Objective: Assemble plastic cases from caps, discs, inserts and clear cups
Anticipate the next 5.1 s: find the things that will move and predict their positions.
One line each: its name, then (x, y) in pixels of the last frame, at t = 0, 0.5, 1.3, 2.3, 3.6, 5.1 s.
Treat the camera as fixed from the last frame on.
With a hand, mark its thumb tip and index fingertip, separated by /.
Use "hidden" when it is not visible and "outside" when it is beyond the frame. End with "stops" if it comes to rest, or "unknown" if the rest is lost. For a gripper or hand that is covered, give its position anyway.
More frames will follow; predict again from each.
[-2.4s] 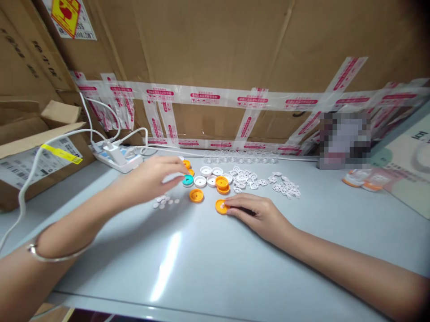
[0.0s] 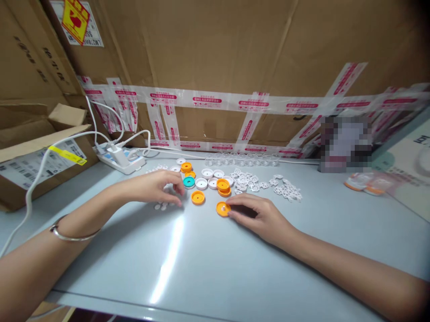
right hand: (232, 212)/(224, 207) (229, 217)/(220, 201) (228, 218)/(221, 200) (229, 222)/(223, 201) (240, 210)/(231, 211) (241, 205)/(229, 201)

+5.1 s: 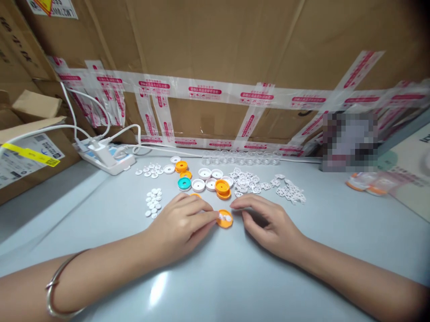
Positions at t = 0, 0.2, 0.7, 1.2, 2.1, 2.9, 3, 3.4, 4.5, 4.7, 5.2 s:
orange plastic cap: (225, 219) (225, 219) (226, 221) (226, 220) (227, 221) (228, 223) (228, 224) (228, 224) hidden hidden (240, 212)
white plastic cap: (198, 185) (198, 185) (201, 187) (200, 186) (214, 197) (223, 215) (224, 217) (227, 220) (226, 220) (225, 220) (231, 211)
left hand: (212, 221)/(221, 218) (200, 196)/(207, 193) (204, 189)/(202, 185) (200, 186)/(204, 183) (213, 202)/(221, 191) (218, 221)/(236, 213) (218, 222)/(239, 216) (225, 226)/(245, 223) (225, 229)/(246, 217) (225, 231)/(239, 215) (230, 220)/(236, 203)
right hand: (245, 213)/(232, 209) (235, 223)/(229, 207) (231, 232)/(230, 217) (230, 234)/(226, 215) (231, 232)/(226, 217) (230, 234)/(227, 218) (230, 234)/(227, 218) (228, 234)/(225, 217) (231, 230)/(223, 217) (232, 228)/(228, 214) (247, 210)/(232, 210)

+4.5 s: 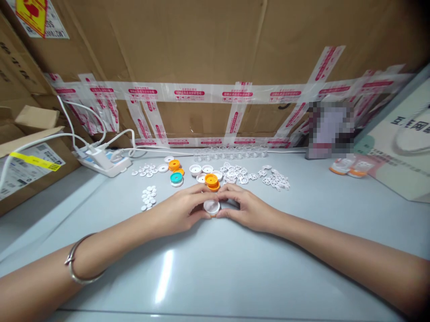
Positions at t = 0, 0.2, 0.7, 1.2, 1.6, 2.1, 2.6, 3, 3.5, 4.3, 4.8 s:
white plastic cap: (212, 207) (211, 206) (213, 196) (215, 202) (214, 200) (213, 199) (214, 200) (215, 199) (215, 199) (214, 200) (213, 197)
left hand: (210, 213)/(227, 201) (210, 214)/(222, 201) (212, 204)/(215, 188) (210, 207)/(220, 198) (214, 210)/(218, 197) (215, 209)/(215, 196) (211, 210)/(218, 203) (212, 207)/(217, 200) (214, 207)/(213, 197) (216, 209)/(209, 202) (214, 203)/(217, 187)
right hand: (216, 214)/(209, 204) (216, 212)/(213, 201) (225, 193)/(213, 195) (223, 199)/(213, 200) (224, 197)/(213, 196) (223, 197)/(213, 195) (224, 197)/(213, 199) (224, 195)/(214, 198) (224, 195)/(214, 195) (222, 196)/(211, 200) (221, 193)/(212, 197)

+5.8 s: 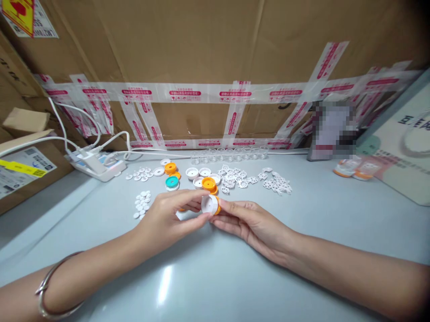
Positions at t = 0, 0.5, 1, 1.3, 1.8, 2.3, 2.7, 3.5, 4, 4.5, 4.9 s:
white plastic cap: (210, 205) (212, 206) (211, 200) (208, 196) (209, 199) (212, 201) (213, 204) (214, 208) (213, 211) (211, 216) (212, 214)
left hand: (208, 215)/(214, 196) (207, 216)/(221, 196) (208, 210)/(214, 192) (206, 204)/(214, 189) (207, 207)/(212, 190) (204, 211)/(214, 194) (204, 212)/(216, 199) (206, 214)/(215, 202) (207, 217)/(216, 204) (206, 220)/(216, 215) (212, 224)/(219, 204)
right hand: (219, 200)/(208, 202) (221, 199)/(211, 200) (224, 197)/(214, 198) (225, 195)/(214, 196) (228, 194)/(217, 196) (227, 197)/(217, 198) (226, 198)/(216, 200) (225, 200)/(213, 202) (222, 203)/(211, 205) (220, 210)/(210, 211) (217, 210)/(210, 213)

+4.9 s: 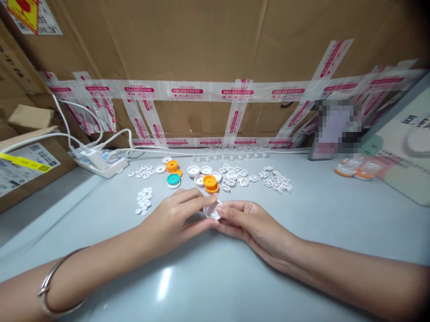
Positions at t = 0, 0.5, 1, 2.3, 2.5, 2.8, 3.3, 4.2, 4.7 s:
orange plastic cap: (218, 210) (216, 211) (215, 224) (220, 206) (219, 208) (220, 213) (219, 209) (215, 219) (214, 217)
left hand: (213, 219)/(220, 200) (206, 214)/(224, 200) (209, 223)/(218, 220) (208, 215)/(221, 196) (209, 217)/(218, 200) (209, 218)/(219, 209) (209, 218)/(218, 206) stops
right hand: (218, 206)/(211, 209) (220, 201)/(213, 203) (217, 208)/(214, 208) (221, 204)/(209, 198) (220, 203)/(211, 205) (219, 206)/(211, 209) (219, 204)/(209, 208) stops

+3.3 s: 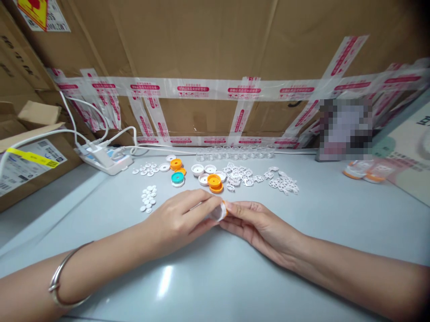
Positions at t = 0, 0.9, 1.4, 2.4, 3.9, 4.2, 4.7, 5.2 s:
orange plastic cap: (224, 209) (220, 219) (219, 216) (223, 210) (225, 208) (227, 209) (225, 205) (225, 206)
white plastic cap: (220, 212) (219, 211) (219, 208) (216, 210) (219, 210) (219, 209) (214, 198) (196, 215)
left hand: (214, 218)/(224, 206) (219, 224)/(226, 204) (219, 214)/(225, 203) (215, 224)/(219, 204) (216, 218)/(225, 200) (217, 218)/(222, 201) (212, 207)/(219, 189) (194, 222)/(202, 215)
right hand: (225, 203)/(215, 207) (222, 202)/(210, 210) (223, 200)/(213, 210) (224, 206)/(214, 208) (226, 203)/(217, 206) (226, 201)/(219, 206) stops

